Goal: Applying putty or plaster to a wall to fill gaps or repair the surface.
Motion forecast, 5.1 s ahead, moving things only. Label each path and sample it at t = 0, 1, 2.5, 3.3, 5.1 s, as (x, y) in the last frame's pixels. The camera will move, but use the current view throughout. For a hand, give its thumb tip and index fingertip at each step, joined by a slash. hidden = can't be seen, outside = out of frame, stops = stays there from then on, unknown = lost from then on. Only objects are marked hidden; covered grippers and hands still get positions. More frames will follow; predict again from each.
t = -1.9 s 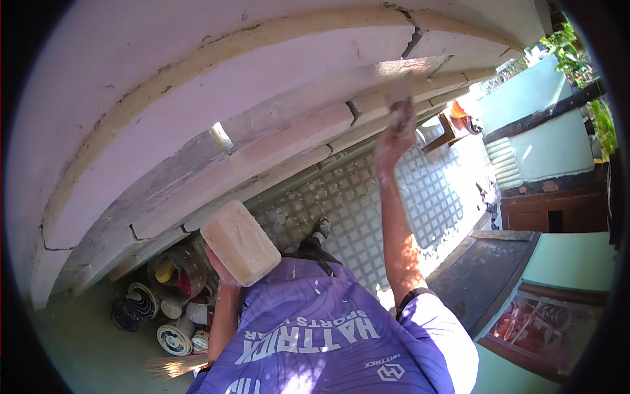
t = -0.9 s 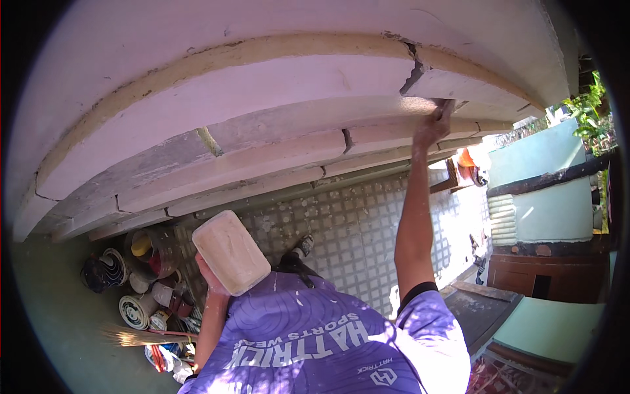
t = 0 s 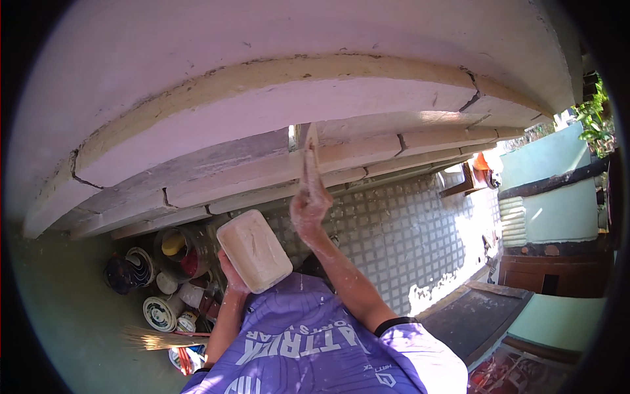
rectangular plastic putty tub: (254, 251) (247, 234) (284, 237) (235, 260) (191, 273)
wide red-handled putty scraper: (311, 150) (333, 152) (287, 252) (236, 251) (216, 260)
left hand: (219, 245)/(247, 228) (212, 227)/(241, 215) (257, 246)/(276, 227) (209, 257)/(229, 235) (167, 270)/(182, 253)
right hand: (315, 185)/(322, 149) (332, 177)/(343, 157) (290, 260)/(279, 244) (239, 251)/(237, 228) (226, 264)/(231, 243)

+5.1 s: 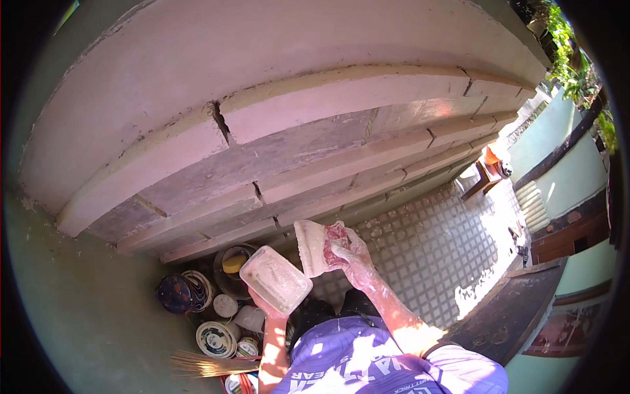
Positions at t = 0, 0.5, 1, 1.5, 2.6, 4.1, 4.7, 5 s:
rectangular plastic putty tub: (276, 281) (278, 290) (281, 281) (283, 259) (296, 250) (302, 284) (333, 277) (342, 271)
wide red-handled putty scraper: (320, 247) (348, 227) (384, 182) (399, 133) (416, 139) (402, 123) (412, 134) (409, 135)
left hand: (247, 281)/(265, 261) (249, 291)/(267, 273) (250, 279)/(270, 261) (253, 267)/(268, 245) (266, 250)/(282, 231) (271, 290)/(287, 267) (307, 288)/(313, 264) (317, 282)/(321, 258)
right hand: (334, 246)/(333, 229) (370, 256)/(369, 240) (392, 183)/(393, 170) (401, 129)/(398, 126) (415, 130)/(409, 128) (408, 142)/(398, 125) (415, 158)/(407, 144) (415, 150)/(408, 138)

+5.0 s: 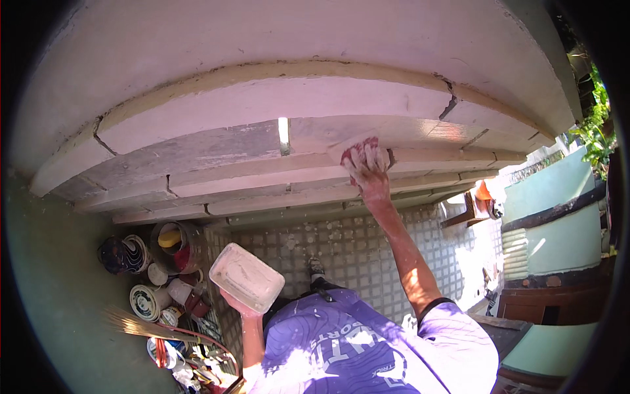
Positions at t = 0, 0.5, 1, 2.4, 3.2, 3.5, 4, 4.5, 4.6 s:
rectangular plastic putty tub: (246, 279) (250, 284) (252, 285) (239, 293) (242, 287) (243, 285) (248, 284) stops
wide red-handled putty scraper: (357, 151) (363, 158) (333, 145) (360, 127) (330, 156) (403, 132) (434, 145) (353, 154) (438, 150)
left hand: (216, 283)/(230, 260) (222, 293)/(234, 267) (222, 297)/(234, 269) (213, 304)/(223, 278) (214, 292)/(227, 269) (216, 289)/(229, 267) (220, 287)/(234, 264) stops
right hand: (362, 170)/(351, 154) (369, 180)/(355, 163) (325, 177)/(315, 160) (349, 164)/(332, 146) (332, 183)/(343, 151) (392, 140)/(411, 120) (416, 152)/(433, 139) (354, 185)/(361, 158) (430, 161)/(442, 150)

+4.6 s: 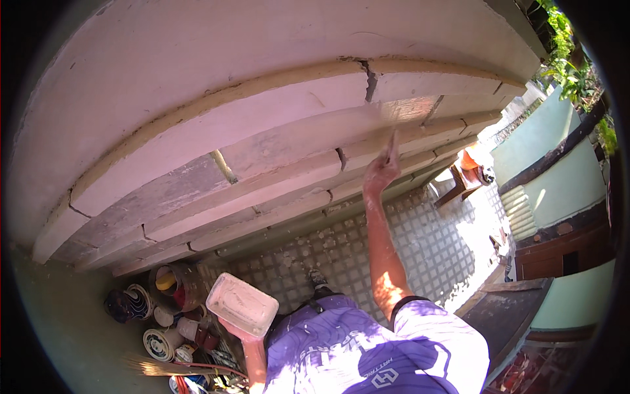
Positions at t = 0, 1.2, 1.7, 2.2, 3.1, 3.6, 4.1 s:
rectangular plastic putty tub: (242, 305) (250, 302) (248, 304) (248, 296) (256, 300) (249, 315) (244, 321)
wide red-handled putty scraper: (393, 135) (244, 180) (423, 117) (423, 130) (392, 130) (261, 174) (353, 136)
left hand: (215, 312)/(226, 288) (222, 314)/(231, 289) (222, 311)/(231, 289) (222, 302)/(233, 278) (230, 312)/(238, 288) (224, 329)/(229, 303) (222, 335)/(226, 310)
right hand: (386, 149)/(397, 133) (268, 203)/(253, 178) (413, 121)/(423, 113) (412, 144)/(419, 133) (380, 141)/(392, 123) (284, 201)/(272, 178) (348, 139)/(360, 121)

